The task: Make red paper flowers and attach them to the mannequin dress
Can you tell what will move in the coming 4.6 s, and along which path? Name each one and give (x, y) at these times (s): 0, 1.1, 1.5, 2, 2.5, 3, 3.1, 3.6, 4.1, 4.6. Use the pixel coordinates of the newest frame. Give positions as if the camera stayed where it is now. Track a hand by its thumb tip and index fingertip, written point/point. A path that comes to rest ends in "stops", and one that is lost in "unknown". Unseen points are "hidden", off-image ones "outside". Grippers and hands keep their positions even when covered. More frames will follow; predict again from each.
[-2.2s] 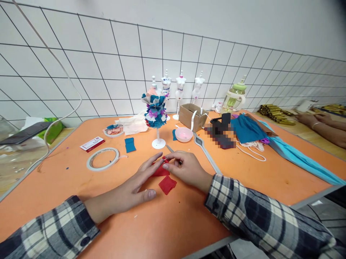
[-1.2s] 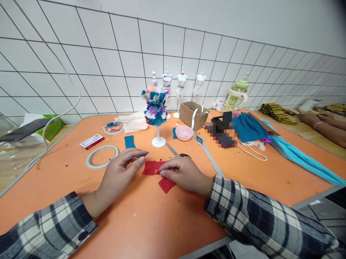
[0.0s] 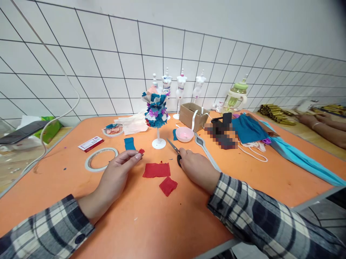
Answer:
black-handled scissors: (178, 153) (162, 175) (163, 175) (163, 177) (181, 153) stops
small red paper flower: (142, 152) (149, 159) (149, 159) (152, 165) (153, 162) (158, 168) (161, 171) (163, 172) (162, 174) (160, 170)
left hand: (143, 155)/(141, 156) (148, 162)/(148, 163) (148, 163)/(148, 163) (154, 167)/(152, 170) (149, 161)/(155, 165) (160, 173)/(163, 171) (161, 175)/(165, 173) (164, 179)/(168, 171) (161, 174)/(161, 177) (159, 168)/(157, 172)
right hand: (184, 158)/(182, 157) (158, 190)/(161, 181) (159, 188)/(163, 182) (157, 192)/(162, 184) (183, 159)/(184, 153) (169, 167)/(166, 162) (165, 172)/(163, 168) (166, 173)/(165, 172) (163, 174)/(164, 174) (160, 175)/(164, 175)

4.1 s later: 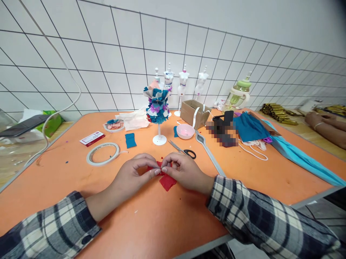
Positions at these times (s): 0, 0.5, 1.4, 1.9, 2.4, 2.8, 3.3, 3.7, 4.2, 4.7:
small red paper flower: (161, 169) (159, 165) (164, 158) (162, 162) (163, 168) (163, 174) (162, 172) (164, 167) stops
left hand: (161, 170)/(161, 172) (159, 164)/(157, 168) (160, 164)/(159, 160) (160, 165)/(161, 165) (160, 170)/(161, 174) (162, 176)/(163, 178) (159, 172)/(160, 174) (159, 170)/(162, 166) (159, 166)/(157, 171) (160, 166)/(157, 172)
right hand: (163, 170)/(163, 170) (160, 170)/(163, 170) (164, 160)/(166, 162) (163, 162)/(165, 165) (165, 166)/(162, 166) (165, 175)/(166, 175) (165, 173)/(163, 171) (167, 168)/(167, 169) (162, 172)/(163, 172) (163, 169)/(165, 170)

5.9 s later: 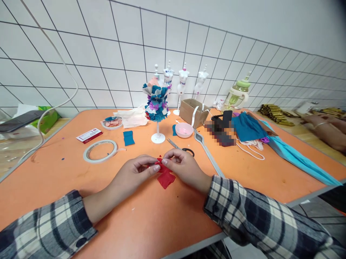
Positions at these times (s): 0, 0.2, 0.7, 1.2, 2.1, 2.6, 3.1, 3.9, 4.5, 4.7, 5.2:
small red paper flower: (160, 161) (160, 163) (160, 163) (160, 165) (163, 121) (161, 120) (161, 121) (163, 121) (163, 122) (163, 124) (161, 123)
left hand: (160, 165)/(160, 167) (159, 165)/(159, 168) (159, 166)/(159, 166) (158, 166)/(158, 169) (159, 133)/(158, 133) (159, 134)/(158, 133) (158, 134)/(158, 132) (157, 131)/(153, 129) (166, 122)/(160, 130) (164, 123)/(159, 129) (162, 122)/(158, 128)
right hand: (162, 161)/(164, 163) (162, 165)/(161, 162) (163, 162)/(164, 165) (160, 164)/(162, 165) (166, 121)/(166, 122) (163, 120)/(164, 121) (162, 120)/(168, 121) (164, 121)/(170, 121) (165, 121)/(169, 122) (168, 125)/(169, 124) (169, 129)/(161, 124)

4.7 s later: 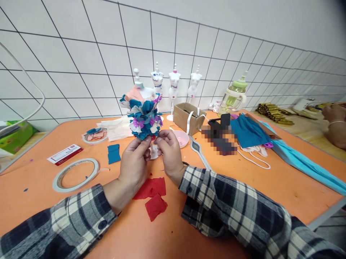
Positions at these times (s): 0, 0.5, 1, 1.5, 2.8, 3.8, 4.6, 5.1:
mini mannequin in teal flower dress: (145, 120) (143, 117) (144, 116) (143, 116) (140, 118) (143, 113) (153, 123) (157, 123)
left hand: (153, 138)/(147, 144) (150, 137)/(146, 144) (149, 139)/(146, 145) (149, 139)/(147, 145) (150, 144)/(149, 142) (149, 145)/(148, 144) (152, 147)/(152, 146) (148, 146)/(149, 145)
right hand: (158, 139)/(160, 137) (160, 143)/(151, 138) (159, 143)/(151, 137) (157, 146)/(148, 137) (165, 159)/(157, 158) (165, 153)/(162, 151) (160, 112)/(161, 96) (174, 103)/(179, 87)

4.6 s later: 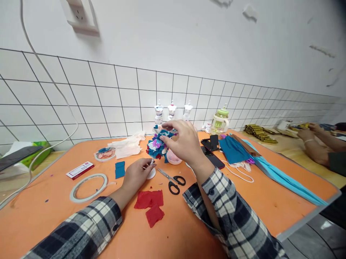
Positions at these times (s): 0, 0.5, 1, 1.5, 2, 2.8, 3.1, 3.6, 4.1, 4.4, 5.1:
mini mannequin in teal flower dress: (157, 145) (160, 144) (158, 145) (157, 145) (158, 145) (151, 140) (148, 136) (146, 135) (145, 136) (144, 135) (137, 134)
left hand: (154, 164)/(154, 163) (151, 162)/(151, 162) (153, 162)/(152, 163) (153, 163)/(151, 166) (153, 163)/(152, 164) (152, 162)/(151, 162) (151, 160)/(151, 160) (150, 160)/(150, 159) (150, 160)/(150, 158) (149, 160)/(151, 158) (146, 158)/(149, 154)
right hand: (162, 137)/(163, 127) (171, 132)/(174, 123) (168, 131)/(168, 133) (164, 137)/(166, 134) (166, 135)/(166, 135) (172, 150)/(164, 146) (169, 176)/(163, 175) (171, 174)/(167, 175) stops

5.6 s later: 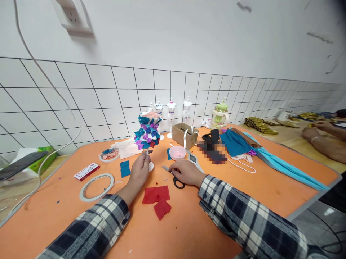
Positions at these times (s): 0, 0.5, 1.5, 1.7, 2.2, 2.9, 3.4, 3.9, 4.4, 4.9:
mini mannequin in teal flower dress: (148, 132) (144, 131) (145, 134) (148, 135) (141, 132) (137, 133) (135, 134) (138, 134) (139, 135) (126, 134)
left hand: (148, 155)/(152, 151) (147, 155)/(145, 152) (147, 155)/(148, 152) (150, 156)/(148, 154) (144, 153)/(145, 152) (146, 154)/(144, 155) (143, 154)/(144, 153) (143, 155)/(147, 154) (144, 156)/(148, 155) (130, 152)/(134, 154)

